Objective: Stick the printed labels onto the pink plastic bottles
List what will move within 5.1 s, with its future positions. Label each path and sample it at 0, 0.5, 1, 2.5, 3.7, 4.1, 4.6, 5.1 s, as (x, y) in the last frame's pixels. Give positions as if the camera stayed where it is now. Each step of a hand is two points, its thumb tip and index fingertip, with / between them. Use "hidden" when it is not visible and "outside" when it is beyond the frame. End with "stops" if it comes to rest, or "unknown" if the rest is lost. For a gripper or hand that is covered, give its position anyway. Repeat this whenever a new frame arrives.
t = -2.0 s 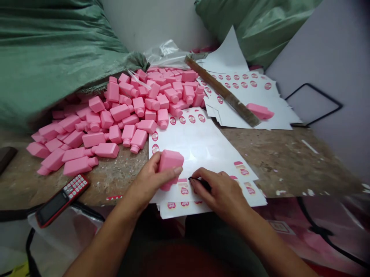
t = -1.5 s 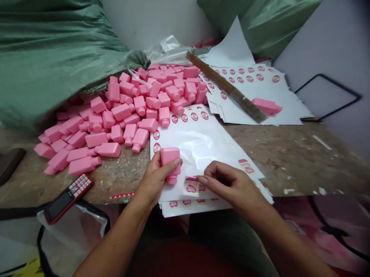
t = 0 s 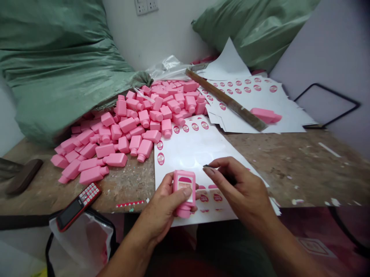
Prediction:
pink plastic bottle: (184, 192) (108, 233) hidden hidden hidden hidden hidden hidden
pink plastic bottle: (116, 160) (116, 160) (104, 160) (183, 173) (183, 173) (180, 172) (185, 176) (195, 184)
black pen-like tool: (212, 168) (209, 171) (208, 172) (220, 190) (221, 190) (217, 191) hidden hidden
printed sticker label: (185, 189) (107, 244) hidden hidden hidden hidden hidden hidden
printed sticker label: (203, 195) (203, 195) (203, 195) (203, 195) (203, 195) (201, 194) (215, 195) (201, 185)
left hand: (194, 188)/(188, 178) (108, 262)/(117, 210) (121, 163)/(126, 154) (191, 173)/(186, 163) (190, 174)/(185, 163) (179, 164)/(181, 161) (187, 167)/(186, 161) (182, 163)/(192, 161)

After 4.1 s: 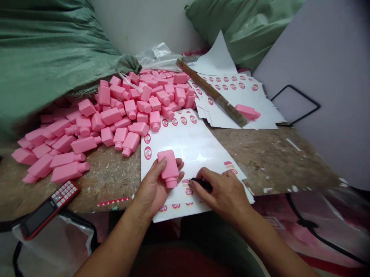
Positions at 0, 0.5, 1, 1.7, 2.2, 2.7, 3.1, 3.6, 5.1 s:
pink plastic bottle: (168, 167) (174, 171) (185, 179) (176, 179) (184, 189) (180, 188) (180, 186) (179, 184) (47, 271)
black pen-like tool: (202, 184) hidden hidden (199, 176) (211, 179) (226, 166) (205, 172) (200, 172) hidden
printed sticker label: (188, 188) (202, 190) (189, 180) (181, 182) (187, 189) (207, 184) (187, 183) (183, 182) hidden
left hand: (167, 158)/(170, 156) (175, 162)/(174, 156) (171, 158)/(181, 155) (185, 176)/(175, 160) (175, 169)/(181, 164) (169, 168)/(175, 164) (168, 169)/(175, 164) (169, 168)/(173, 161) outside/(81, 223)
right hand: (194, 180)/(200, 184) (207, 174)/(217, 184) (195, 167)/(205, 176) (191, 177)/(182, 177) (188, 181)/(191, 186) (207, 170)/(207, 176) (185, 175)/(184, 158) (185, 172)/(185, 149) unknown

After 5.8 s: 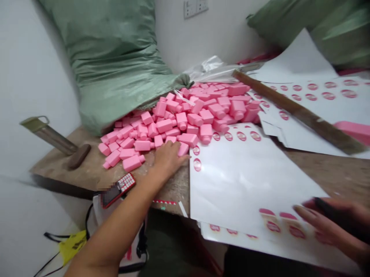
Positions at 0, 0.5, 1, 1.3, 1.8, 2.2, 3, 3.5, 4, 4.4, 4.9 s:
pink plastic bottle: (182, 149) (228, 176) (238, 186) (239, 187) (236, 185) (236, 186) (242, 189) (260, 203) (260, 203) (253, 205) (257, 209)
black pen-like tool: hidden (295, 223) (300, 224) (297, 222) (299, 222) (294, 220) hidden hidden (324, 211) (318, 218) (311, 211)
printed sticker label: (271, 222) (271, 222) (271, 222) (271, 222) (271, 222) (265, 217) (308, 219) (278, 205) (275, 205) (272, 207) (279, 214)
left hand: (182, 155)/(178, 148) (227, 167)/(224, 165) (251, 182)/(241, 173) (253, 184)/(243, 173) (248, 182)/(239, 173) (248, 183)/(240, 174) (252, 181)/(245, 175) (244, 173)/(256, 177) (274, 192)/(259, 182) (272, 198)/(251, 181) (262, 191)/(253, 182)

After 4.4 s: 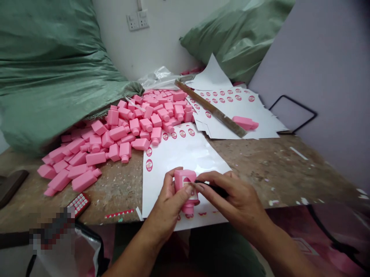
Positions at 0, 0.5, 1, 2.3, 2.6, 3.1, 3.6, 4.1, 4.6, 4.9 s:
pink plastic bottle: (186, 191) (187, 194) (183, 192) (183, 192) (179, 200) outside hidden hidden hidden hidden
pink plastic bottle: (96, 158) (96, 158) (96, 158) (96, 158) (96, 158) (96, 158) (93, 155) (151, 171) (186, 189) (188, 189)
black pen-like tool: (215, 189) (211, 185) (219, 178) (209, 177) (200, 177) (217, 177) (232, 176) (239, 183) (226, 196) (224, 195)
printed sticker label: (190, 190) (192, 194) (196, 189) (184, 189) (179, 196) outside hidden hidden hidden hidden
left hand: (192, 183)/(185, 171) (184, 179)/(185, 172) (172, 175)/(180, 170) (188, 186)/(180, 172) (194, 207)/(179, 177) (74, 246)/(85, 219) (102, 159)/(101, 150) (149, 172)/(145, 163) (197, 187)/(183, 170) (199, 187)/(193, 174)
right hand: (200, 182)/(196, 184) (194, 185)/(197, 189) (198, 179)/(202, 183) (195, 175)/(197, 173) (185, 178)/(195, 183) unknown

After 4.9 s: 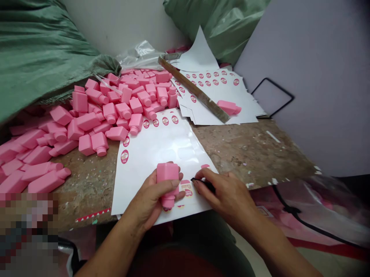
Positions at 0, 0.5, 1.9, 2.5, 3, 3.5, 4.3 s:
pink plastic bottle: (168, 182) (163, 179) (169, 192) (122, 228) hidden hidden hidden
pink plastic bottle: (86, 145) (86, 145) (86, 145) (86, 145) (86, 145) (74, 150) (193, 208)
black pen-like tool: (205, 184) (206, 182) (202, 182) hidden hidden (232, 173) (218, 186)
printed sticker label: (187, 189) (187, 189) (171, 191) (118, 239) hidden hidden hidden
left hand: (179, 179)/(174, 165) (168, 173)/(169, 165) (176, 185)/(172, 167) (127, 261)/(127, 209) (70, 161)/(70, 155) (81, 154)/(61, 137) (185, 218)/(200, 195)
right hand: (197, 180)/(197, 183) (197, 180)/(198, 183) (179, 175)/(191, 184) unknown

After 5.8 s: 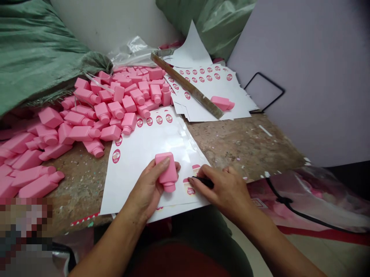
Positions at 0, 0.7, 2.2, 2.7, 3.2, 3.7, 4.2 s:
pink plastic bottle: (166, 170) (174, 184) hidden hidden hidden hidden hidden
pink plastic bottle: (82, 133) (82, 133) (82, 133) (82, 133) (91, 184) (118, 198) (116, 197)
black pen-like tool: (205, 182) hidden hidden (205, 174) (210, 149) (204, 147) (219, 146)
white label backing sheet: (155, 154) (155, 154) (155, 154) (155, 154) (157, 162) (163, 156) (173, 166)
printed sticker label: (190, 187) (181, 192) hidden hidden hidden hidden hidden
left hand: (169, 158)/(172, 159) (156, 158)/(175, 160) (27, 273)/(37, 240) (92, 150)/(96, 140) (88, 179)/(94, 177) (115, 189)/(122, 179) (115, 184)/(121, 178)

